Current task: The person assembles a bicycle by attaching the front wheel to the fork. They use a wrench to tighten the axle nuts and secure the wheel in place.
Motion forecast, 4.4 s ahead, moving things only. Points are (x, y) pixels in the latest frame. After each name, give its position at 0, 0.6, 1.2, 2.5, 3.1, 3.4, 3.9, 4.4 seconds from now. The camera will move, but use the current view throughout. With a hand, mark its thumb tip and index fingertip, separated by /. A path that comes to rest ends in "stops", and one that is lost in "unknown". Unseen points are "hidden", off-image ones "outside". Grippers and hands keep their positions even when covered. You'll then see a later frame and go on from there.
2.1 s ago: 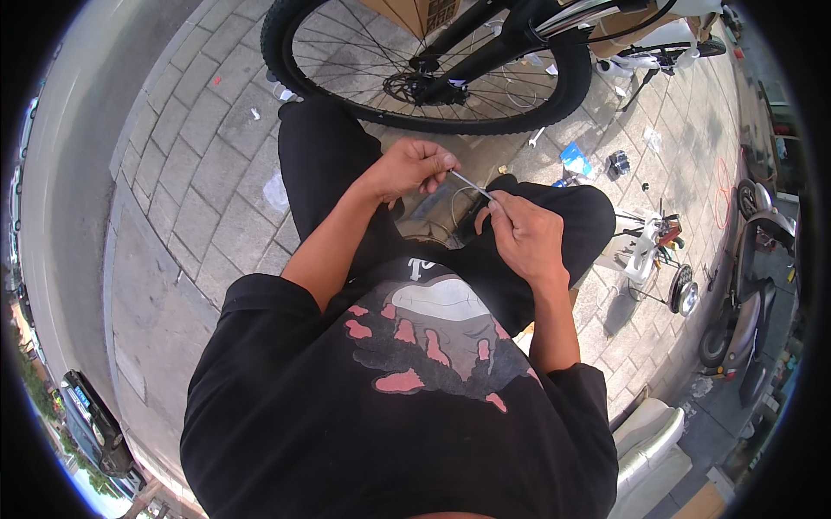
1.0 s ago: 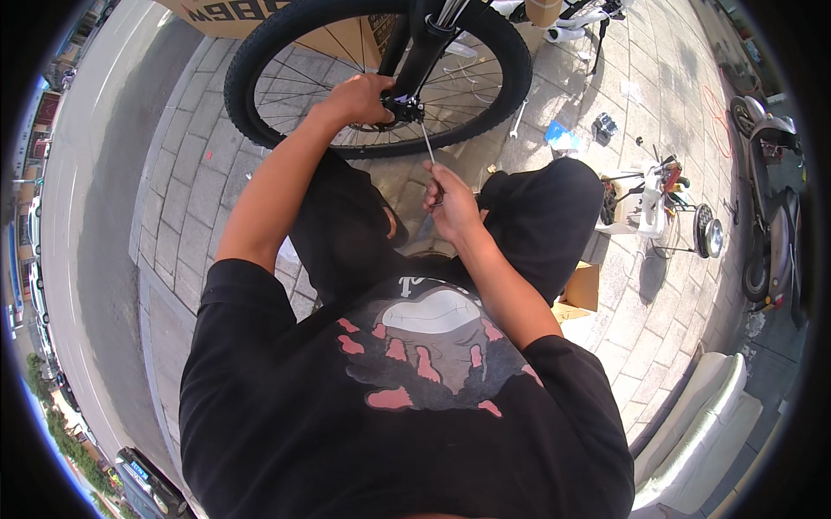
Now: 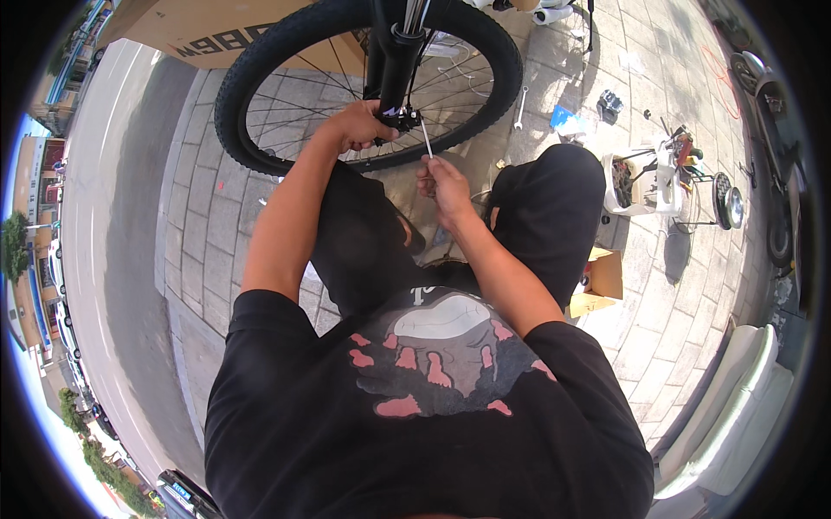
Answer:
long silver hex key: (428, 147) (423, 140) (423, 137) (415, 151) (412, 154) (414, 151) (413, 146) (407, 145)
right hand: (433, 159)/(422, 157) (432, 124)/(423, 121) (433, 121)/(423, 119) (419, 167)/(411, 167) (416, 168)/(406, 170) (418, 161)/(411, 163) (418, 157)/(420, 157) (414, 155)/(405, 157)

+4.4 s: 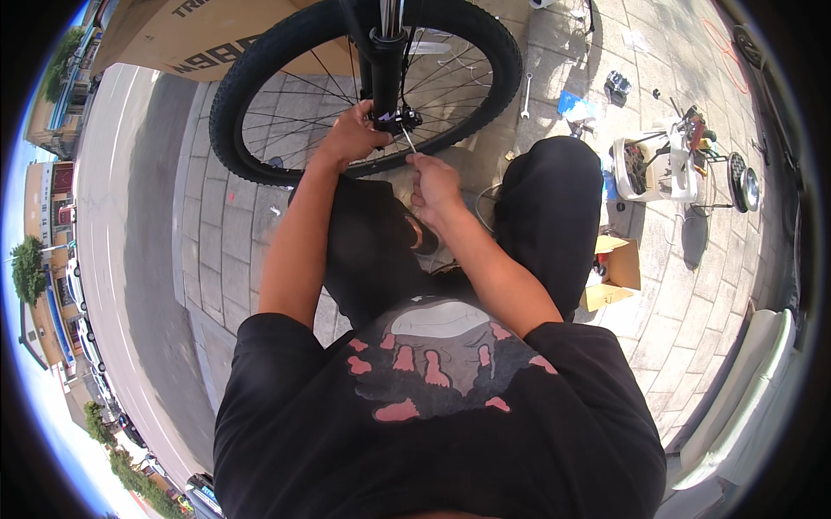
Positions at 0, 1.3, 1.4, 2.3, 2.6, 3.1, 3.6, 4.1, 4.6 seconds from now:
left hand: (388, 133)/(385, 109) (403, 134)/(414, 128) (402, 135)/(413, 129) (396, 138)/(408, 132) (395, 137)/(408, 133) (387, 142)/(400, 136) (388, 145)/(397, 143) stops

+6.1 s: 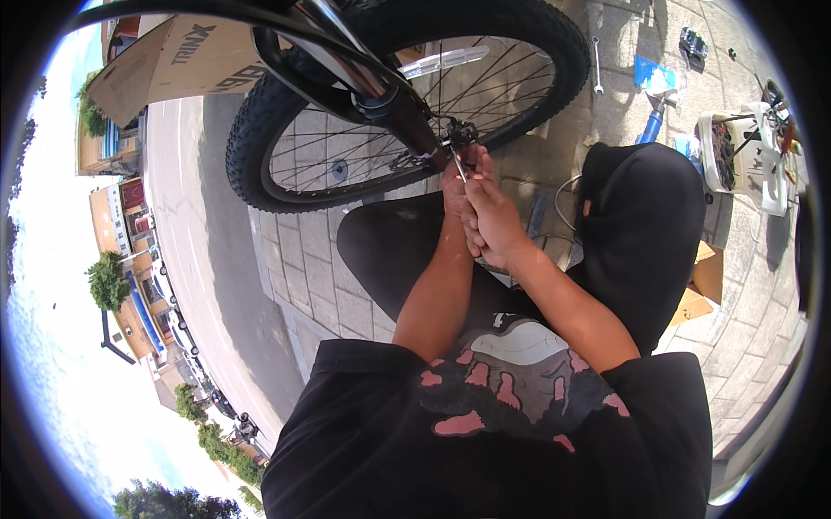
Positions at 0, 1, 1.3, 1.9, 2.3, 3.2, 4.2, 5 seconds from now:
long silver hex key: (461, 171) (484, 187) (481, 190) (482, 180) stops
left hand: (449, 157)/(463, 151) (466, 139)/(468, 153) (464, 145)/(473, 157) (477, 160)/(478, 171) (486, 155)/(482, 173) (489, 159)/(495, 175) (479, 159)/(491, 172) (477, 159)/(490, 172)
right hand: (471, 182)/(465, 196) (500, 206)/(497, 226) (492, 201)/(481, 225) (502, 202)/(500, 226) (503, 199)/(499, 219) (496, 214)/(502, 221) (489, 220)/(496, 218) (496, 207)/(488, 228)

